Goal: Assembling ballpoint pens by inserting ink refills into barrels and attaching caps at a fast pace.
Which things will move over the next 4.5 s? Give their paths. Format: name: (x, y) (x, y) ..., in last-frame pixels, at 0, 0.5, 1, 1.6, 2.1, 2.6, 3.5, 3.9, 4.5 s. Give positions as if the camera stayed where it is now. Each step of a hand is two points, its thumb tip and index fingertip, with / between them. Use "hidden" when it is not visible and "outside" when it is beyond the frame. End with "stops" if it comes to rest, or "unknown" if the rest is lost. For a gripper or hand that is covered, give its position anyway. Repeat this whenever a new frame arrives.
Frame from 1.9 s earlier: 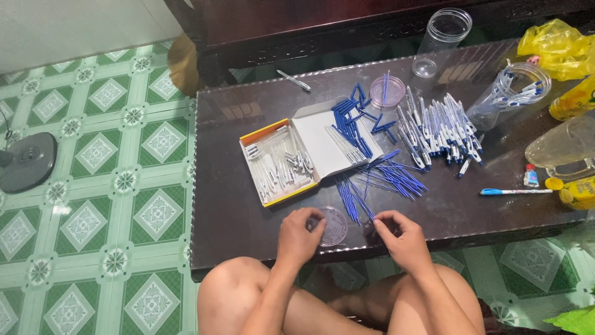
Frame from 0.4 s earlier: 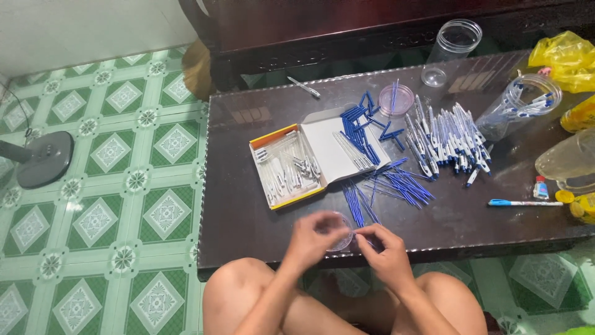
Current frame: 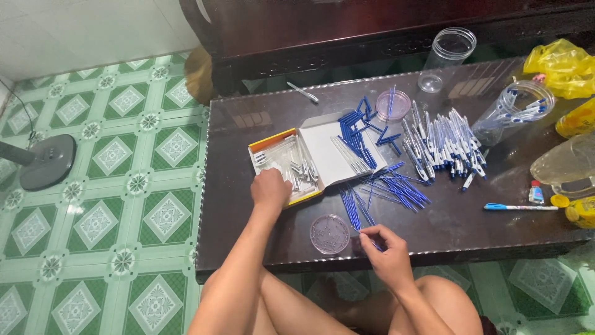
blue ink refill: (377, 244) (369, 250) (362, 250) (331, 219) (328, 214) (341, 225) hidden hidden hidden
clear pen barrel with white clip: hidden (314, 220) (323, 228) (297, 214) (290, 210) (308, 215) (313, 219) (308, 217) (319, 221)
blue pen cap piece: hidden hidden hidden hidden hidden (365, 223) (348, 234) (342, 231) hidden
left hand: (285, 183)/(277, 183) (321, 221)/(321, 221) (341, 236)/(332, 229) (310, 214)/(303, 212) (304, 209)/(296, 208) (317, 216)/(310, 214) (328, 220)/(320, 219) (323, 218)/(314, 217) (336, 226)/(327, 223)
right hand: (363, 236)/(360, 238) (354, 243)/(353, 247) (353, 246)/(354, 249) (369, 154)/(371, 156) (361, 184)/(357, 180) (365, 228)/(367, 219) (345, 237)/(347, 237) (349, 238)/(350, 237) (343, 241)/(343, 240)

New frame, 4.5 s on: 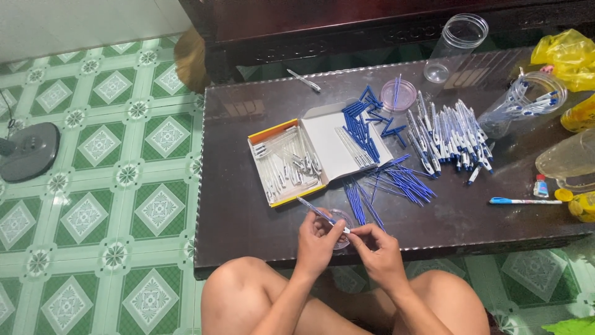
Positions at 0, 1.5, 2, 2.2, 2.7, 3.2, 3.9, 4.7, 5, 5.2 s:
blue ink refill: hidden (371, 215) (370, 217) (377, 222) (367, 228) (355, 230) (357, 237) (380, 235) stops
clear pen barrel with white clip: hidden hidden hidden hidden hidden hidden hidden hidden (285, 183) (311, 208)
left hand: (341, 221)/(332, 218) (330, 229)/(328, 220) (328, 221)/(330, 220) (324, 212)/(326, 205) (330, 215)/(334, 213) (333, 218)/(338, 215) (352, 240)/(346, 229) (299, 168)/(301, 159) (286, 178)/(291, 170) (313, 214)/(312, 209)
right hand: (350, 236)/(349, 236) (384, 234)/(387, 237) (382, 235)/(386, 235) (384, 239)/(391, 247) (374, 242)/(368, 231) (372, 242)/(364, 239) (357, 243)/(349, 235) (370, 231)/(363, 227) (369, 232)/(362, 228) (366, 234)/(359, 229)

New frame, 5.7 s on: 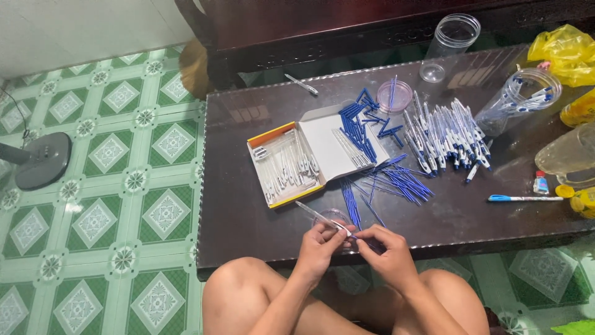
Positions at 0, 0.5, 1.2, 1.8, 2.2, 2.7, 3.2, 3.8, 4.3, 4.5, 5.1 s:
blue ink refill: (358, 239) (355, 227) (332, 211) (337, 217) (340, 219) (338, 216) hidden hidden hidden hidden hidden
clear pen barrel with white clip: (323, 218) (312, 215) (290, 207) (300, 210) (300, 211) (298, 211) (316, 218) (319, 220) (458, 152) hidden hidden
blue pen cap piece: hidden hidden hidden (374, 222) (367, 223) (368, 220) (353, 230) hidden hidden hidden hidden
left hand: (346, 231)/(346, 225) (338, 222)/(340, 214) (315, 208)/(315, 203) (319, 212)/(319, 209) (323, 215)/(322, 210) (320, 212)/(317, 207) (340, 226)/(340, 219) (343, 226)/(349, 222) (315, 212)/(316, 208) (324, 226)/(327, 222) (337, 229)/(337, 228)
right hand: (358, 241)/(355, 240) (374, 198)/(368, 200) (373, 150)/(374, 154) (378, 223)/(383, 218) (369, 225)/(375, 222) (369, 225)/(376, 223) (347, 233)/(352, 230) (347, 234)/(348, 229) (461, 172)/(466, 167) (443, 185)/(447, 178) (388, 226)/(392, 228)

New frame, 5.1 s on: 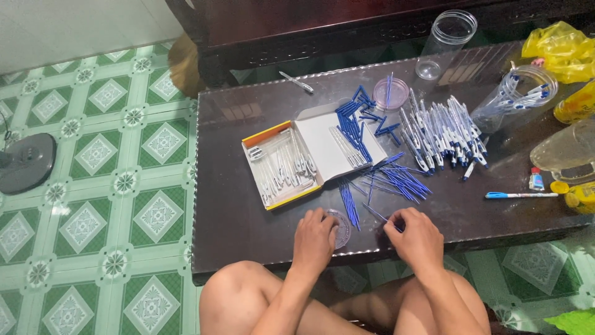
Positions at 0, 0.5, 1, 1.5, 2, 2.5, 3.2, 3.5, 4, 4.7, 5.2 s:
blue ink refill: (377, 215) (355, 225) (344, 223) (345, 222) (368, 231) (372, 231) (364, 239) (349, 234) (322, 206) (320, 206) (341, 218)
clear pen barrel with white clip: hidden hidden hidden hidden hidden hidden (311, 217) (320, 224) (281, 212) (282, 212) (304, 214)
blue pen cap piece: hidden hidden hidden hidden hidden hidden hidden hidden hidden (366, 138) (375, 216)
left hand: (335, 229)/(336, 228) (318, 209)/(322, 199) (328, 212)/(327, 203) (334, 215)/(330, 213) (316, 194)/(310, 191) (284, 182)/(273, 180) (332, 225)/(331, 222) (347, 235)/(345, 232) (303, 206)/(300, 207) (306, 206)/(303, 206) (326, 213)/(322, 214)
right hand: (387, 225)/(392, 227) (369, 230)/(370, 227) (357, 236)/(356, 239) (358, 233)/(353, 229) (355, 228)/(352, 229) (357, 226)/(356, 230) (351, 236)/(351, 238) (353, 233)/(350, 234) (366, 180)/(367, 177) (366, 142)/(369, 143) (381, 216)/(384, 208)

